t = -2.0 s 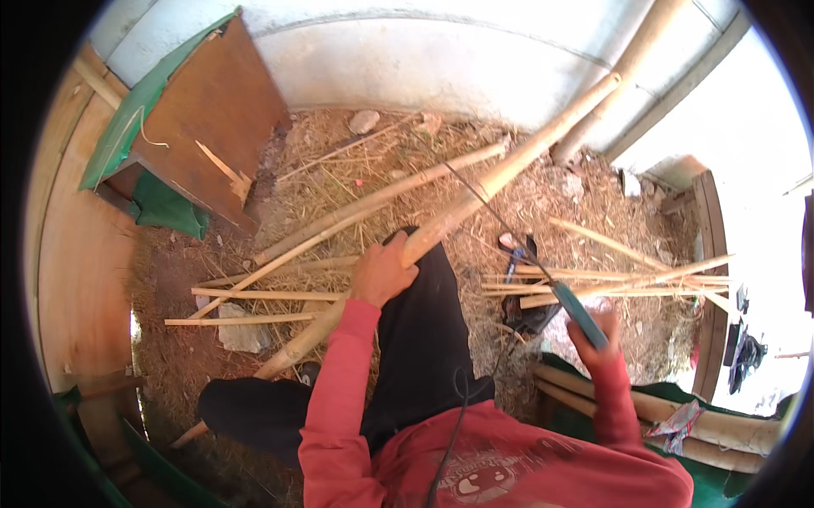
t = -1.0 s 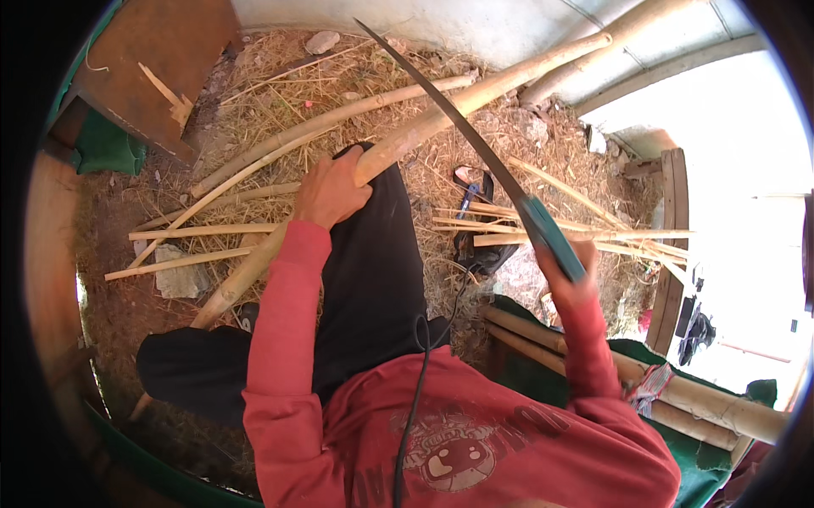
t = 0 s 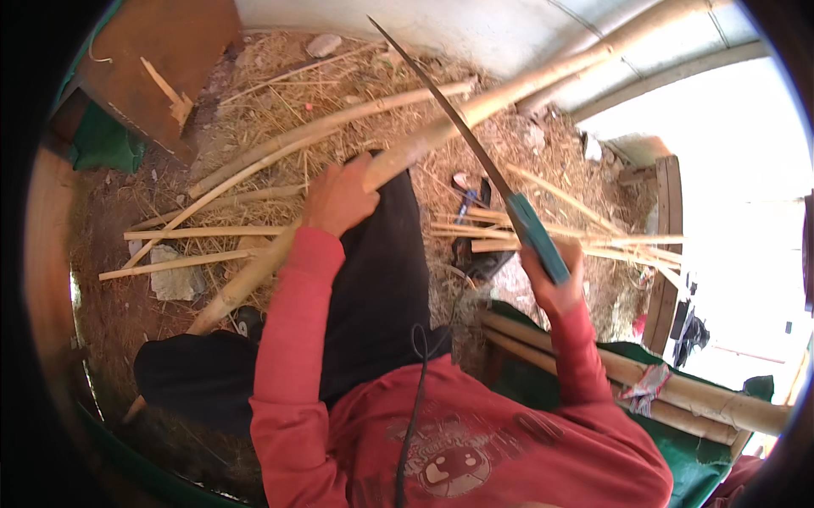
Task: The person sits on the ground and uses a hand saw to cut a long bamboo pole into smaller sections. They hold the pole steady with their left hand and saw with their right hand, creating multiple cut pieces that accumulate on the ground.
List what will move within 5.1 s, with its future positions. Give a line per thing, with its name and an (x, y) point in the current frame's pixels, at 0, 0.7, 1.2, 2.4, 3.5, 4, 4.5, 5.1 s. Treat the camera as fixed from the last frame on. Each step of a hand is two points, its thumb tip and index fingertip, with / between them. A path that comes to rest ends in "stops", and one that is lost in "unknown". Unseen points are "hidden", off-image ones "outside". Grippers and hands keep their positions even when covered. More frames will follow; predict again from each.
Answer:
hand saw with teal handle: (481, 154) (502, 180) (494, 172) (515, 196) (519, 206) (497, 183) (500, 174) (499, 192)
right hand: (532, 258)/(536, 268) (542, 288)/(543, 292) (531, 270)/(532, 268) (560, 300)/(559, 295) (549, 294)/(552, 307) (535, 288)/(538, 295) (546, 285)/(545, 290) (542, 308)/(541, 303)

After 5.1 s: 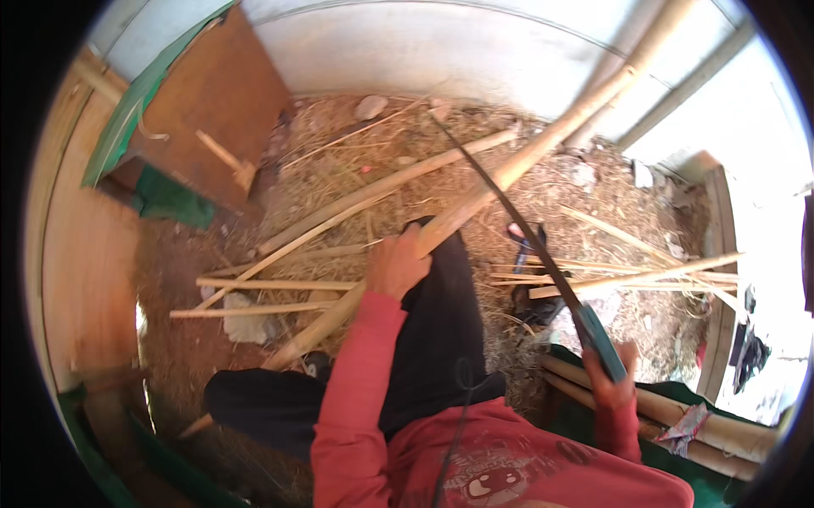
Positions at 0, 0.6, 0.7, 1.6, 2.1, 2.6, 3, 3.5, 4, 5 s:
hand saw with teal handle: (537, 248) (552, 281) (552, 269) (524, 246) (560, 301) (542, 271) (540, 272) (546, 290) (548, 291) (540, 231)
right hand: (580, 356)/(580, 351) (596, 351)/(597, 358) (583, 346)/(585, 353) (579, 363)/(580, 364) (592, 376)/(594, 377) (579, 362)/(577, 358) (579, 378)/(581, 381) (578, 384)/(585, 394) (575, 377)/(583, 383) (590, 335)/(592, 340)

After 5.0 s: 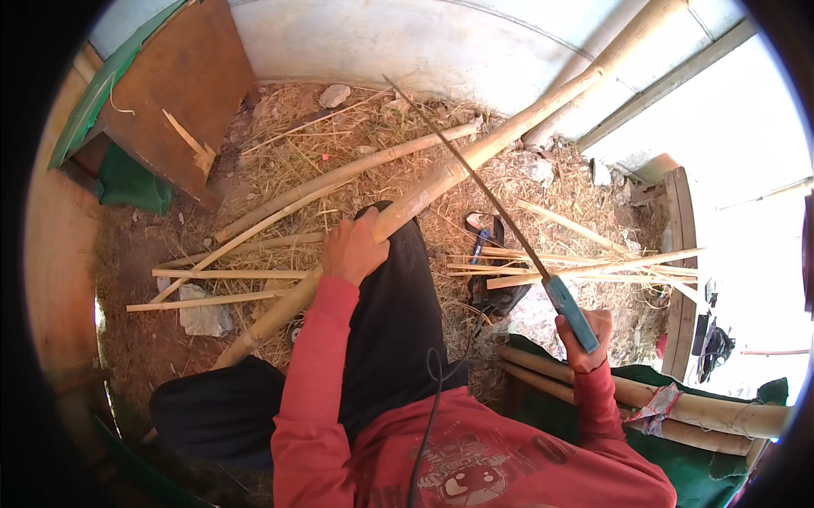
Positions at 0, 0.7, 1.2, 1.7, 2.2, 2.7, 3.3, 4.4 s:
hand saw with teal handle: (505, 216) (502, 242) (470, 210) (503, 233) (466, 201) (509, 259) (500, 239) (503, 244)
right hand: (556, 318)/(558, 324) (537, 333)/(537, 338) (508, 306)/(516, 319) (537, 322)/(537, 328) (511, 309)/(515, 318) (539, 348)/(540, 349) (537, 339)/(538, 328) (538, 340)/(538, 336)

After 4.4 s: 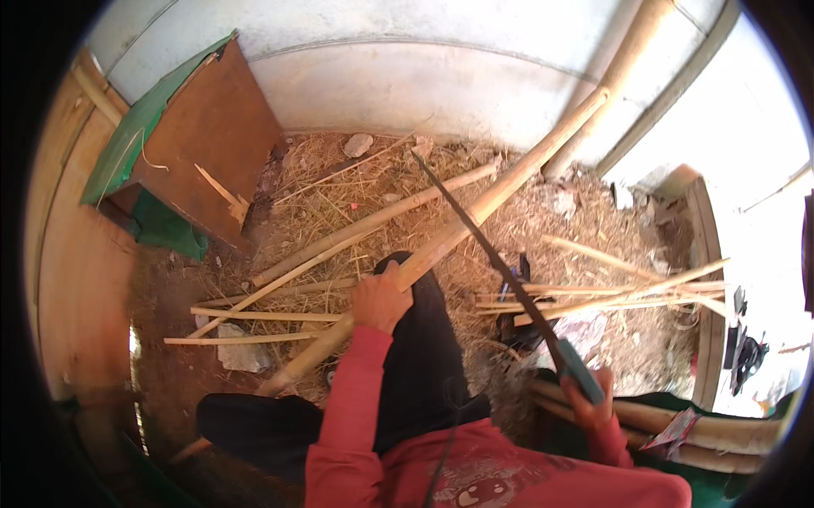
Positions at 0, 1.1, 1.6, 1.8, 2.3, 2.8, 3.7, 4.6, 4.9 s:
hand saw with teal handle: (515, 284) (495, 267) (521, 288) (489, 268) (528, 305) (500, 261) (508, 281) (492, 256) (493, 250)
long thick bamboo pole: (420, 262) (420, 257) (427, 263) (416, 265) (424, 261) (421, 259) (412, 257) (406, 259) (406, 251)
right hand: (553, 373)/(553, 369) (533, 348)/(531, 346) (547, 374)/(549, 376) (541, 369)/(545, 365) (554, 386)/(562, 398) (551, 374)/(555, 379) (547, 385)/(555, 392) (533, 348)/(538, 351) (540, 327)/(546, 335)

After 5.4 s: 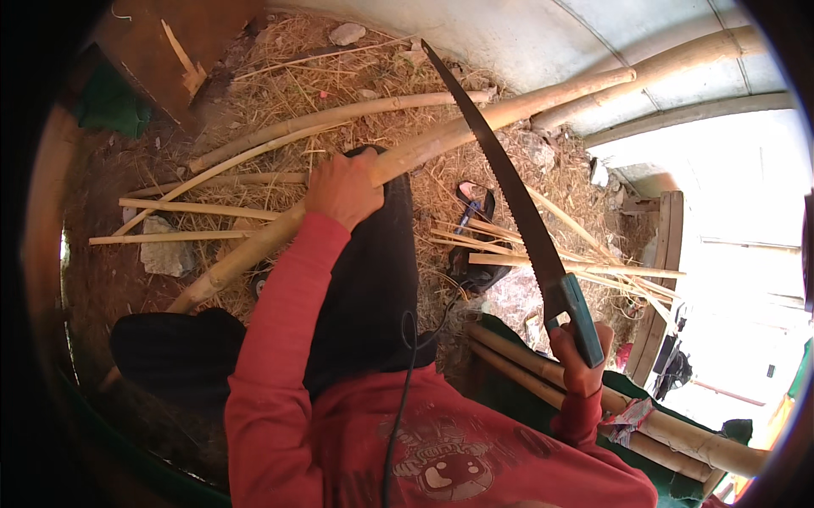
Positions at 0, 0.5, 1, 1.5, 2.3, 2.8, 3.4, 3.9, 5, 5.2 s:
hand saw with teal handle: (521, 206) (499, 172) (511, 187) (514, 191) (493, 167) (499, 164) (508, 161) (515, 206) (496, 185) (502, 177)
right hand: (543, 302)/(545, 301) (530, 281)/(534, 283) (530, 288)/(529, 295) (538, 284)/(536, 285) (526, 287)/(527, 300) (512, 269)/(522, 271) (536, 262)/(536, 273) (529, 297)/(534, 302) (527, 315)/(528, 315) (529, 295)/(527, 292)

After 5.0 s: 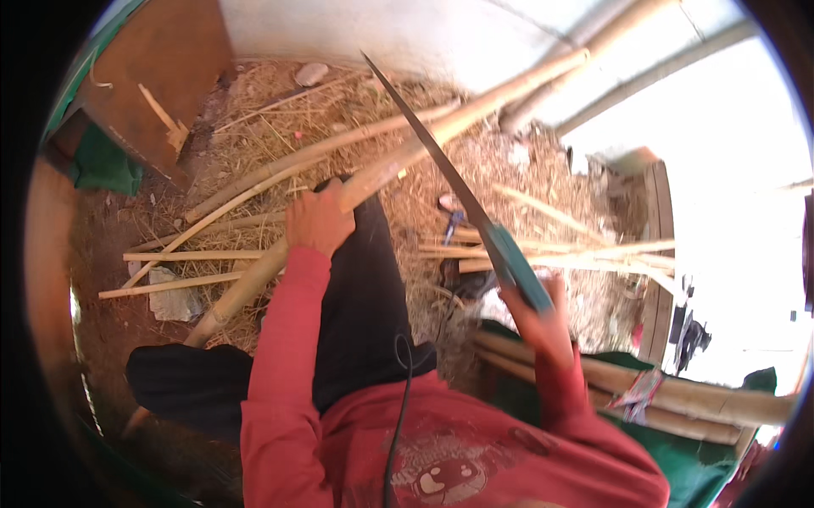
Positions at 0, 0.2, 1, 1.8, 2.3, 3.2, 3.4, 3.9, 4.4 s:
hand saw with teal handle: (460, 189) (463, 181) (483, 227) (474, 192) (486, 218) (464, 195) (444, 165) (486, 222) (496, 226)
long thick bamboo pole: (365, 183) (371, 184) (361, 174) (351, 161) (366, 171) (357, 171) (360, 173) (365, 189) (408, 173)
left hand: (344, 200)/(336, 191) (346, 198)/(341, 190) (342, 205)/(333, 183) (338, 200)/(334, 183) (343, 202)/(335, 188) (342, 204)/(333, 189) (351, 206)/(339, 198) (347, 224)/(335, 199) (403, 192)/(391, 174)
right hand: (510, 307)/(512, 307) (508, 286)/(506, 285) (518, 336)/(533, 353) (530, 317)/(535, 323) (521, 317)/(515, 304) (503, 310)/(508, 316) (497, 287)/(504, 299) (539, 341)/(554, 357) (541, 338)/(555, 350)

